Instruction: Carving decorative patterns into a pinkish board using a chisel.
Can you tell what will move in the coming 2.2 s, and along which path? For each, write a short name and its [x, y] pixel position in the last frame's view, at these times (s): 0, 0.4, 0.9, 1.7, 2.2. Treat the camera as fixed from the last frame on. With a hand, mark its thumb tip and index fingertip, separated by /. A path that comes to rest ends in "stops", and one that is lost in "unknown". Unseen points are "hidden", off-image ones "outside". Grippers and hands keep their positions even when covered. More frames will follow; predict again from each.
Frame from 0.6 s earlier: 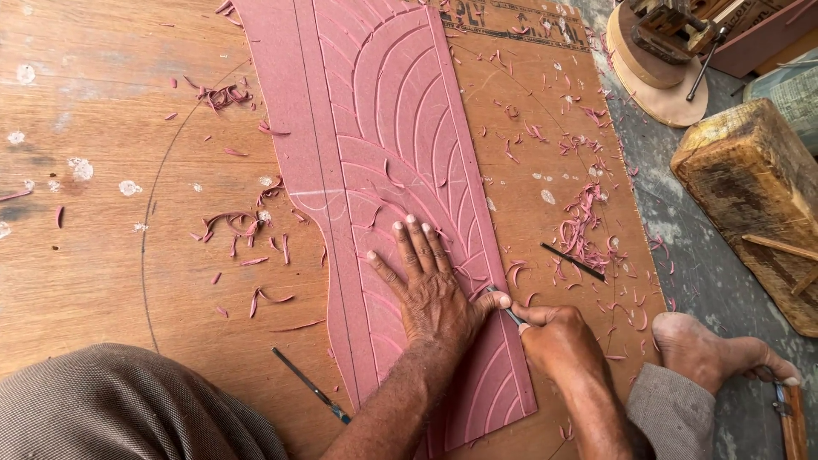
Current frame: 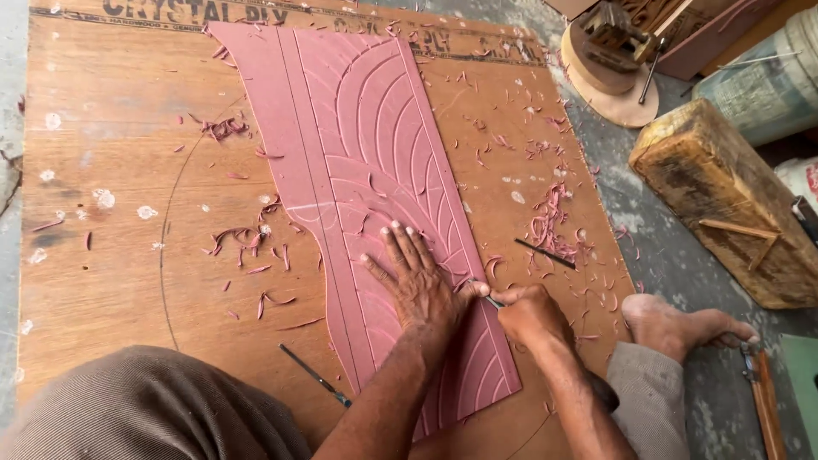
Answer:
dark-handled carving chisel: [506, 310] [505, 299] [503, 320] [509, 296] [503, 370]
left hand: [489, 289]/[409, 231] [490, 282]/[408, 225] [483, 278]/[407, 218] [493, 291]/[415, 226] [472, 360]/[431, 281]
right hand: [507, 313]/[494, 296] [516, 295]/[500, 278] [508, 325]/[499, 301] [516, 298]/[503, 284] [499, 331]/[496, 303]

